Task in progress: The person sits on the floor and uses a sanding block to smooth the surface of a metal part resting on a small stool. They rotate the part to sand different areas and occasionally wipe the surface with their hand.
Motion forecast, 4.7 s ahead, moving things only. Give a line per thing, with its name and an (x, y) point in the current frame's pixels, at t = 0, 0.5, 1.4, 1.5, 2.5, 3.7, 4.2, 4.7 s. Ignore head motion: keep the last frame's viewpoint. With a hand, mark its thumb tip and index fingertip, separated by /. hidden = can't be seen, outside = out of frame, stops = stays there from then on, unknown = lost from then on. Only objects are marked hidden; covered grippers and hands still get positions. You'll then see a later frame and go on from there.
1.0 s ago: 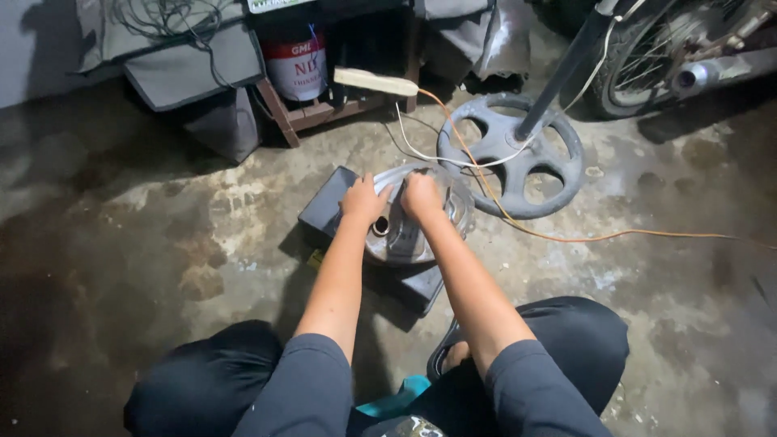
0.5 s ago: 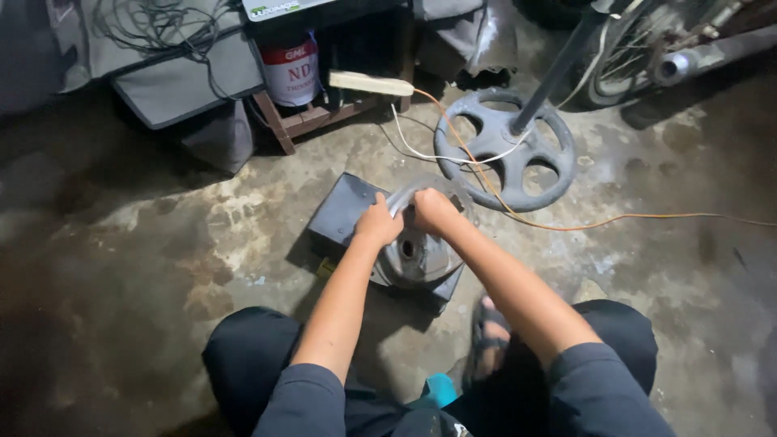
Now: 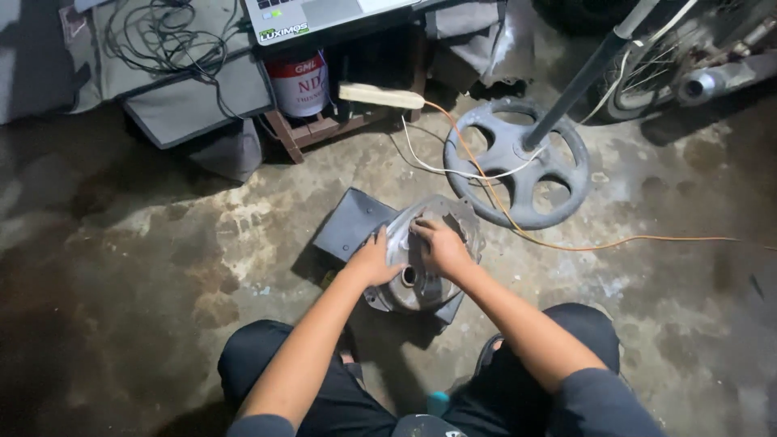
dark sandpaper piece: (420, 233) (431, 222) (432, 232) (425, 233) (428, 229) (429, 229) (418, 226) (415, 228)
left hand: (403, 264)/(381, 229) (397, 267)/(376, 229) (396, 283)/(379, 245) stops
right hand: (425, 244)/(411, 228) (429, 229)/(423, 218) (423, 242)/(421, 236) (410, 254)/(407, 249) (419, 243)/(418, 232) (421, 239)/(422, 232) (407, 249)/(409, 239) (400, 256)/(403, 250)

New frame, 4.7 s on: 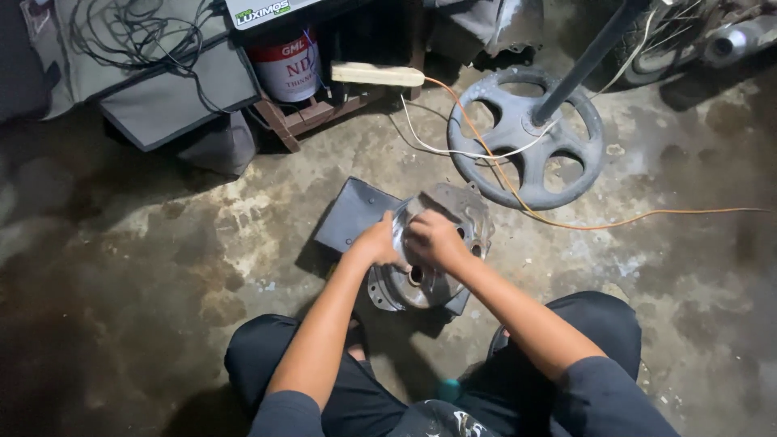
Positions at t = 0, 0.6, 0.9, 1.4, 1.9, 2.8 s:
dark sandpaper piece: (422, 211) (422, 214) (420, 215) (437, 203) (428, 205) (431, 204)
right hand: (408, 242)/(411, 235) (411, 240)/(413, 231) (406, 239)/(411, 234) (423, 221)/(426, 212) (415, 228)/(419, 220) (419, 228)/(418, 218)

